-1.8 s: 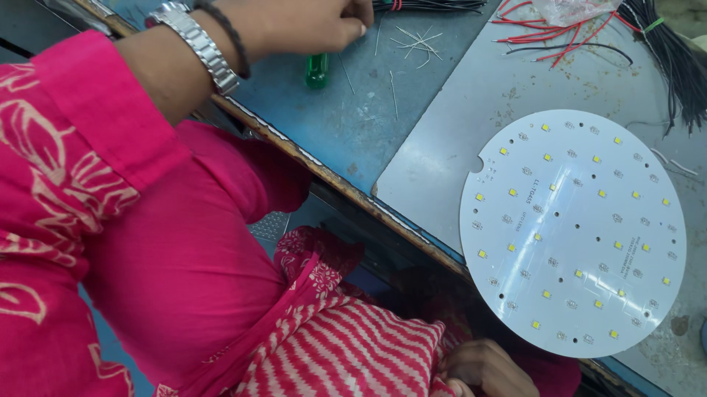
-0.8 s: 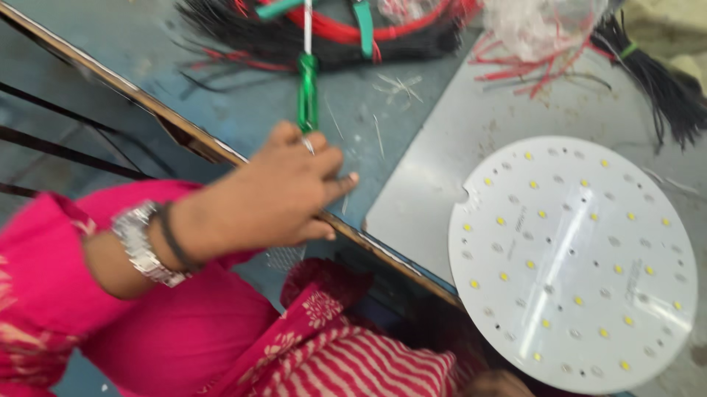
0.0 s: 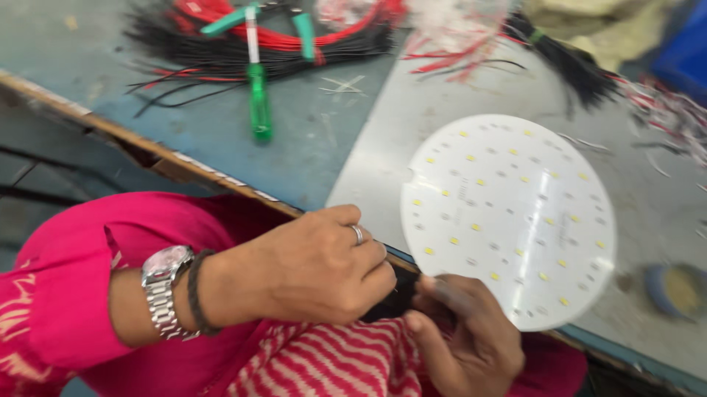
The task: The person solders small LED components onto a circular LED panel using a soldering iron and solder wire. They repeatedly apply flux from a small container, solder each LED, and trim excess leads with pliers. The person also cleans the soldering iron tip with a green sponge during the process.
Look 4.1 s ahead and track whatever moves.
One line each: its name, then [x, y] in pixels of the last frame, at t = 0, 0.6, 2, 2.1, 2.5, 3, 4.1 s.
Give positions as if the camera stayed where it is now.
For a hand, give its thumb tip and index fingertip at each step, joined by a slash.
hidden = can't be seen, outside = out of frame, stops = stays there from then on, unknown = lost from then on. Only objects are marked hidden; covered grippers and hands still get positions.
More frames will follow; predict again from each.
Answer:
short thin silver wire: [365, 286] [458, 366] [492, 282] [485, 285] [482, 291] [484, 295] [466, 284]
small blue flux cup: [676, 291] [676, 291] [504, 290] [504, 291] [503, 290] [501, 289] [516, 298]
left hand: [366, 287]/[352, 275] [461, 368]/[461, 351] [457, 315]/[471, 299] [451, 321]/[454, 306] [449, 327]/[444, 315] [449, 336]/[449, 320] [453, 270]/[444, 283]
right hand: [413, 315]/[434, 285] [476, 376]/[492, 372] [473, 313]/[639, 322] [471, 310]/[642, 327] [470, 311]/[635, 326] [471, 311]/[633, 327] [489, 321]/[662, 329]

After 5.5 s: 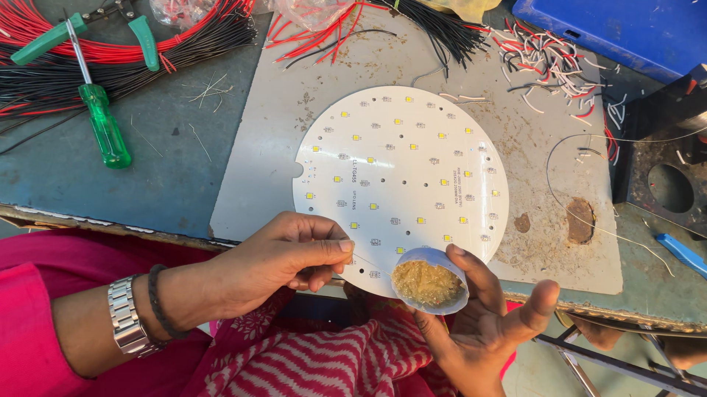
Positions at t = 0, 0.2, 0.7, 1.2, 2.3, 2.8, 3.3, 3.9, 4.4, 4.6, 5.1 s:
short thin silver wire: [367, 261] [366, 261] [372, 249] [351, 234] [417, 277] [419, 280] hidden hidden hidden hidden hidden
small blue flux cup: [429, 281] [431, 282] [553, 233] [574, 206] stops
blue-handled soldering iron: hidden hidden hidden hidden hidden [648, 344] [605, 342] stops
left hand: [346, 246]/[343, 267] [345, 245]/[343, 264] [345, 262]/[341, 265] [322, 262]/[322, 246] [379, 285]/[368, 278] [393, 289]/[378, 280] [396, 295]/[384, 283] stops
right hand: [418, 307]/[548, 287] [422, 308]/[553, 288] [515, 257]/[673, 248] [697, 228]/outside outside [667, 350]/[667, 346] [641, 347]/[635, 334] [632, 339]/[636, 343] [640, 346]/[638, 346] [630, 344]/[629, 333] [642, 345]/[640, 331]

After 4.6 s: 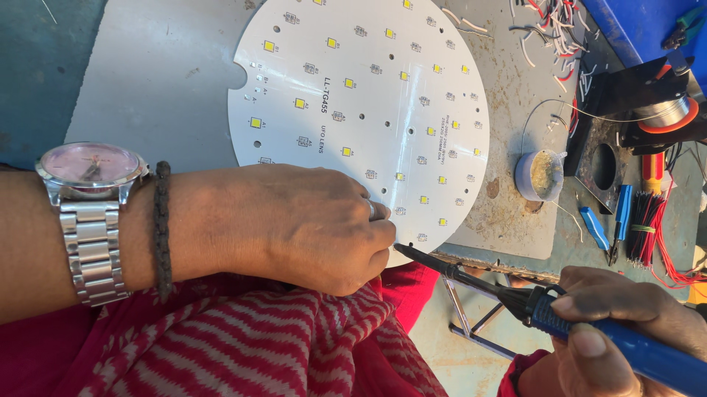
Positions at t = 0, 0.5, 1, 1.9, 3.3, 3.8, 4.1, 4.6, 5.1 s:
blue-handled soldering iron: [550, 312] [552, 310] [561, 311] [665, 259] [611, 82] [636, 150] [592, 321] [554, 311] [553, 310]
left hand: [364, 264]/[348, 246] [361, 261]/[347, 243] [362, 262]/[347, 244] [331, 248]/[324, 238] [344, 251]/[324, 247] [338, 248]/[330, 242] [342, 248]/[334, 242] [348, 250]/[337, 244] [348, 251]/[338, 243]
right hand: [581, 319]/[576, 306] [588, 320]/[584, 305] [601, 323]/[594, 320] outside/[688, 280] [653, 70]/[626, 76] [688, 167]/[654, 174] [658, 324]/[643, 314] [592, 324]/[585, 305] [589, 326]/[586, 305]

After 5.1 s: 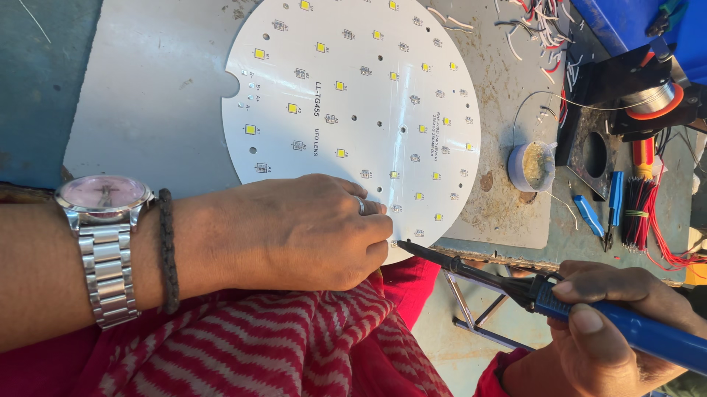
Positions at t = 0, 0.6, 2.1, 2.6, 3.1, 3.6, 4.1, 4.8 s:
short thin silver wire: hidden hidden hidden hidden hidden [368, 244] [366, 243] [388, 243]
blue-handled soldering iron: [550, 298] [553, 300] [558, 300] [556, 291] [561, 289] outside outside hidden
blue-handled cutting pliers: [602, 214] [602, 214] [602, 214] [602, 214] [602, 214] [602, 214] [602, 214] [659, 285]
left hand: [347, 250]/[337, 243] [344, 250]/[338, 243] [345, 255]/[338, 242] [344, 256]/[337, 241] [345, 254]/[338, 241] [317, 252]/[340, 233] [313, 250]/[327, 230] [337, 251]/[332, 239]
right hand: [585, 311]/[582, 290] [591, 312]/[586, 294] [589, 308]/[594, 311] [586, 299]/[620, 291] [596, 292]/[615, 285] outside outside outside

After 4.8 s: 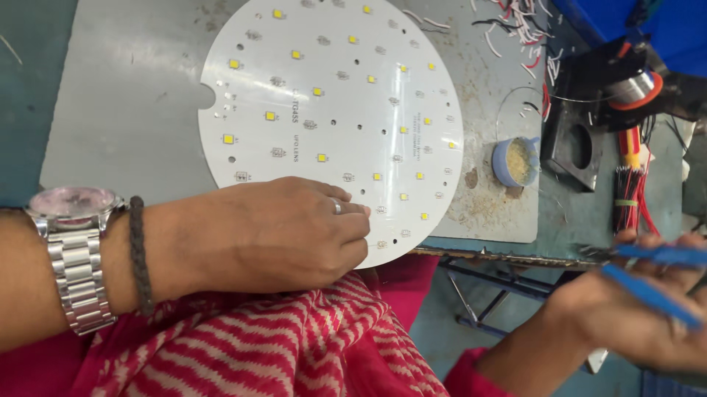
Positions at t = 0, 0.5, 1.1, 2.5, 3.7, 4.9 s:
short thin silver wire: [374, 245] hidden hidden hidden [375, 244] [296, 215]
blue-handled cutting pliers: [646, 273] [479, 263] [462, 258] [461, 270] [590, 283] [598, 226]
left hand: [324, 256]/[318, 243] [339, 265]/[335, 245] [339, 265]/[338, 246] [335, 266]/[328, 249] [331, 262]/[322, 247] [210, 248]/[194, 235]
right hand: [704, 302]/[706, 260] [586, 313]/[553, 238] [564, 322]/[523, 238] [570, 352]/[528, 247] [673, 335]/[701, 270] [540, 212]/[614, 186]

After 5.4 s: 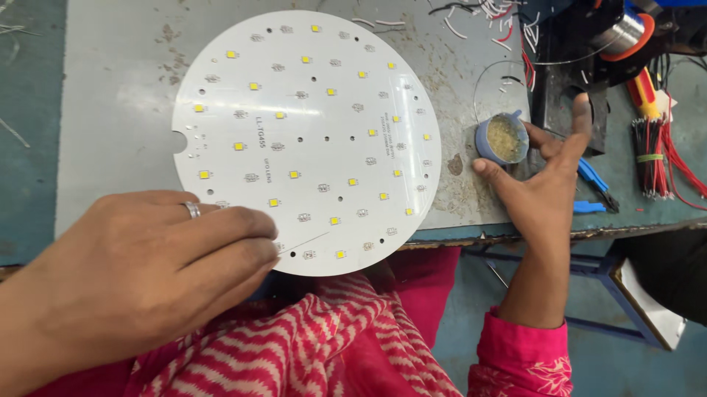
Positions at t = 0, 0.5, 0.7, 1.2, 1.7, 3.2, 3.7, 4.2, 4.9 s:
short thin silver wire: [303, 244] [314, 242] [307, 243] [295, 243] [296, 239] [264, 196] [209, 192] [243, 225] hidden
small blue flux cup: [503, 139] [352, 227] [343, 231] [321, 244] [327, 238] [486, 151] stops
left hand: [256, 278]/[256, 253] [281, 288]/[261, 281] [285, 284]/[243, 288] [285, 286]/[254, 284] [278, 288]/[246, 287] [208, 230]/[193, 218] [156, 218]/[128, 210] [188, 253]/[171, 240] [244, 267]/[240, 254]
right hand: [474, 167]/[583, 105] [338, 252]/[451, 191] [334, 252]/[449, 195] [312, 267]/[420, 222] [317, 262]/[432, 209] [549, 179]/[645, 157] unknown

